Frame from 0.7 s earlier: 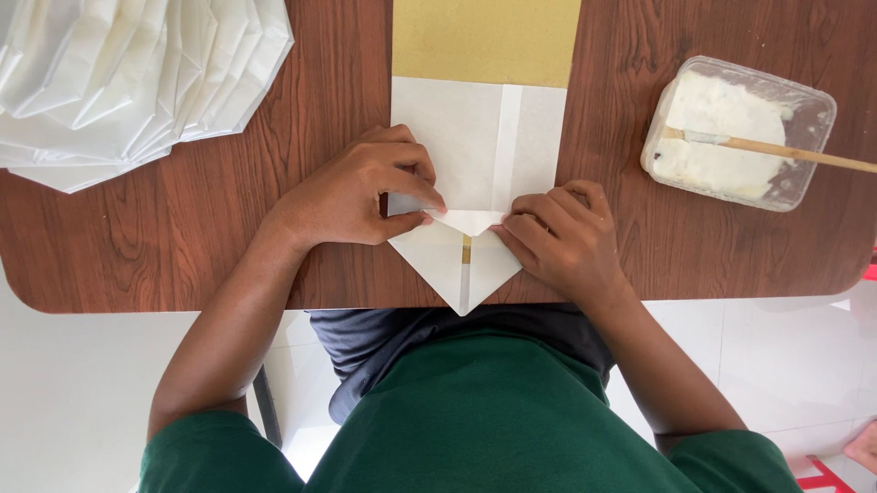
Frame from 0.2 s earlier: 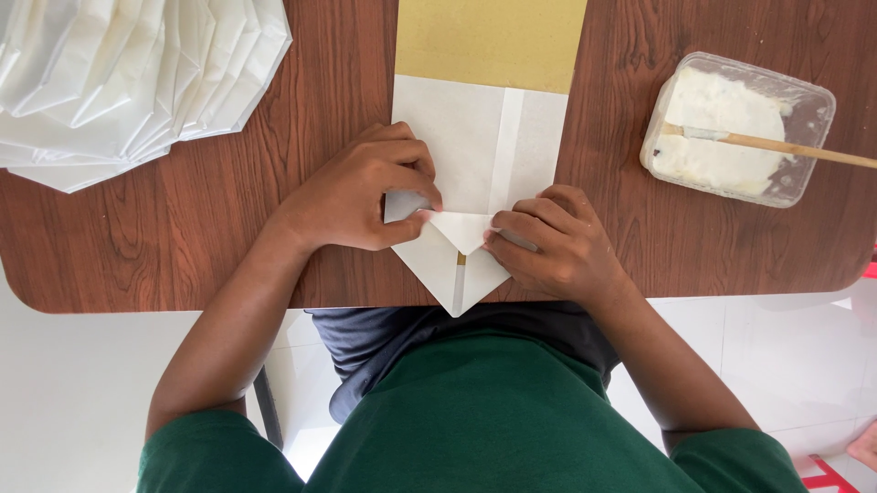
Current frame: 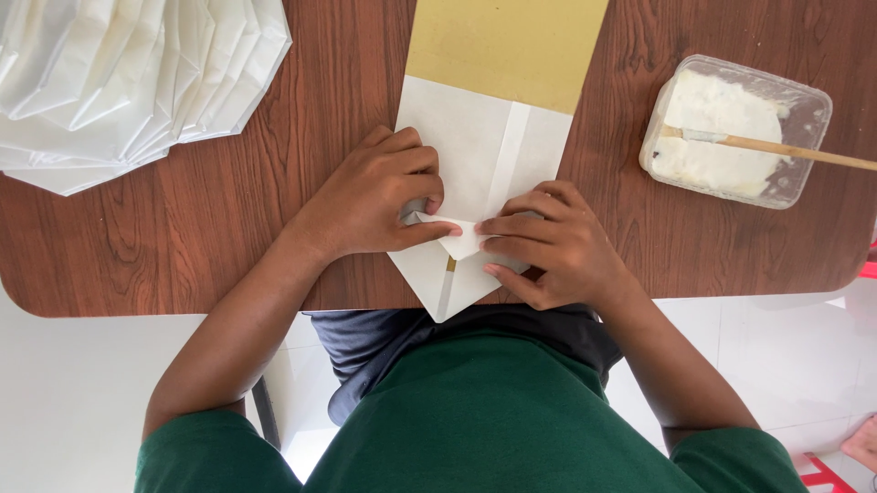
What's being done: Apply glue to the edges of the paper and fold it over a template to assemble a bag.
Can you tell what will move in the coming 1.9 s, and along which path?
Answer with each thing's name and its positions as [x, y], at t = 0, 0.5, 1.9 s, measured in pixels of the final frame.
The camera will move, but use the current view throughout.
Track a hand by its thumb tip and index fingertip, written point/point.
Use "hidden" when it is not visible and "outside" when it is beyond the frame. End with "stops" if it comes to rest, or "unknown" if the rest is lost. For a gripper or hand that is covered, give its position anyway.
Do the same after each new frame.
left hand: [450, 223]/[430, 212] [448, 242]/[431, 215] [474, 196]/[472, 202]
right hand: [481, 257]/[485, 254] [485, 230]/[481, 208] [490, 199]/[491, 203]

